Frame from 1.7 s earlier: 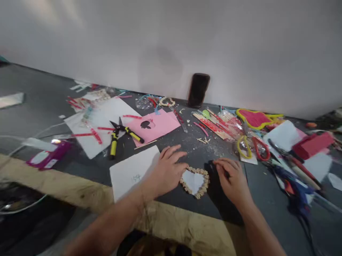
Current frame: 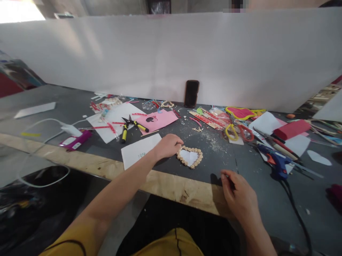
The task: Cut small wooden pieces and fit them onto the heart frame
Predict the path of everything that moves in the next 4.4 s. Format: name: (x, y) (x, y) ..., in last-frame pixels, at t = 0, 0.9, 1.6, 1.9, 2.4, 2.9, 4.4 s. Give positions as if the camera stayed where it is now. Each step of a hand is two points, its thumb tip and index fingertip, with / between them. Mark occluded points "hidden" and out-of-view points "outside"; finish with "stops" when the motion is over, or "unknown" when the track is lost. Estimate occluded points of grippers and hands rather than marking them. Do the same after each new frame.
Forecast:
left hand: (180, 143)/(184, 146) (188, 168)/(184, 145) (190, 166)/(186, 145) unknown
right hand: (224, 176)/(220, 173) (222, 176)/(218, 173) (221, 176)/(219, 174) (222, 176)/(218, 173) (224, 175)/(222, 168) (202, 149)/(193, 145) (195, 149)/(189, 147)

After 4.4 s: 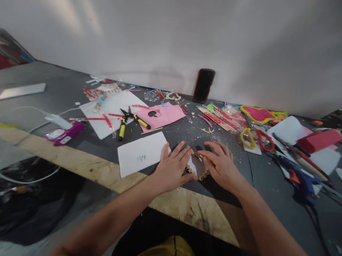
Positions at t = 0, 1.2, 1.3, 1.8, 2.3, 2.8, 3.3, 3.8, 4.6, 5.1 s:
left hand: (198, 177)/(193, 151) (199, 178)/(193, 151) (199, 178)/(193, 151) (199, 177)/(193, 150) (199, 177)/(193, 150) (198, 172)/(191, 148) (202, 162)/(204, 147) (198, 154)/(201, 146) (195, 154)/(199, 153) (184, 136)/(191, 131)
right hand: (205, 157)/(198, 153) (201, 158)/(194, 154) (202, 158)/(195, 154) (203, 157)/(196, 153) (218, 155)/(209, 151) (208, 159)/(207, 152) (206, 159)/(206, 154) (205, 160)/(204, 153) (203, 160)/(201, 155) (242, 176)/(237, 163)

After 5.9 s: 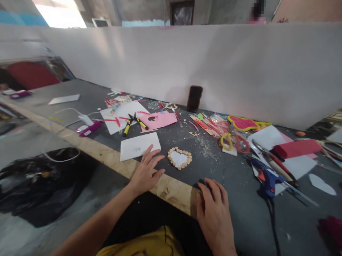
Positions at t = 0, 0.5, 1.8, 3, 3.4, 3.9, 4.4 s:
left hand: (162, 167)/(165, 157) (163, 145)/(174, 144) (171, 145)/(174, 135) (171, 147)/(177, 145) (173, 155)/(176, 145) (174, 157)/(177, 147) (174, 160)/(178, 147)
right hand: (201, 194)/(199, 184) (206, 195)/(207, 186) (207, 190)/(207, 183) (193, 155)/(191, 149) (195, 154)/(192, 151) (194, 154)/(192, 151) (191, 153)/(190, 149)

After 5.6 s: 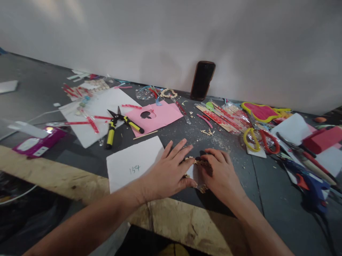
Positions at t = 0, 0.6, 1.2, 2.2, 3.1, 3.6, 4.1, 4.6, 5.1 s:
right hand: (204, 165)/(200, 158) (203, 164)/(198, 159) (203, 165)/(199, 157) (205, 164)/(200, 160) (213, 160)/(204, 154) (217, 159)/(210, 155) (213, 161)/(206, 157) (202, 164)/(199, 158) (194, 163)/(193, 157)

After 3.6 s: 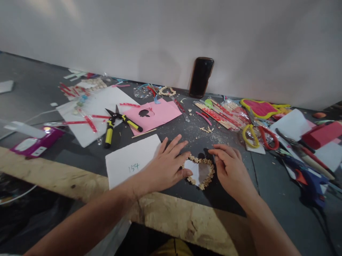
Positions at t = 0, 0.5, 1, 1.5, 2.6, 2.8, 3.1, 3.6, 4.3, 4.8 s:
right hand: (216, 156)/(209, 152) (213, 158)/(206, 154) (201, 161)/(198, 156) (194, 161)/(192, 154) (218, 208)/(212, 197) (211, 205)/(204, 193) (210, 203)/(203, 189) (210, 203)/(203, 189) (219, 208)/(212, 196) (221, 210)/(211, 198)

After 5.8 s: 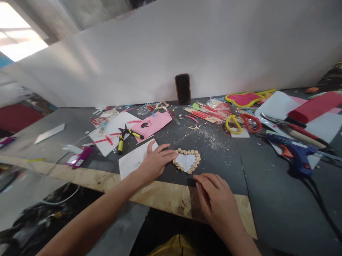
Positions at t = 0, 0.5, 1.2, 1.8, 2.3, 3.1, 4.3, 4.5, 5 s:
left hand: (162, 161)/(179, 156) (159, 159)/(175, 153) (170, 153)/(173, 149) (164, 153)/(169, 143) (170, 157)/(172, 149) (169, 157)/(172, 151) (172, 156)/(175, 150) (171, 156)/(175, 151) (166, 156)/(172, 150)
right hand: (200, 184)/(193, 177) (200, 184)/(194, 177) (207, 182)/(199, 173) (226, 176)/(225, 165) (226, 179)/(224, 168) (221, 179)/(218, 169) (221, 175)/(219, 168) (220, 175)/(217, 167) (216, 176)/(214, 167)

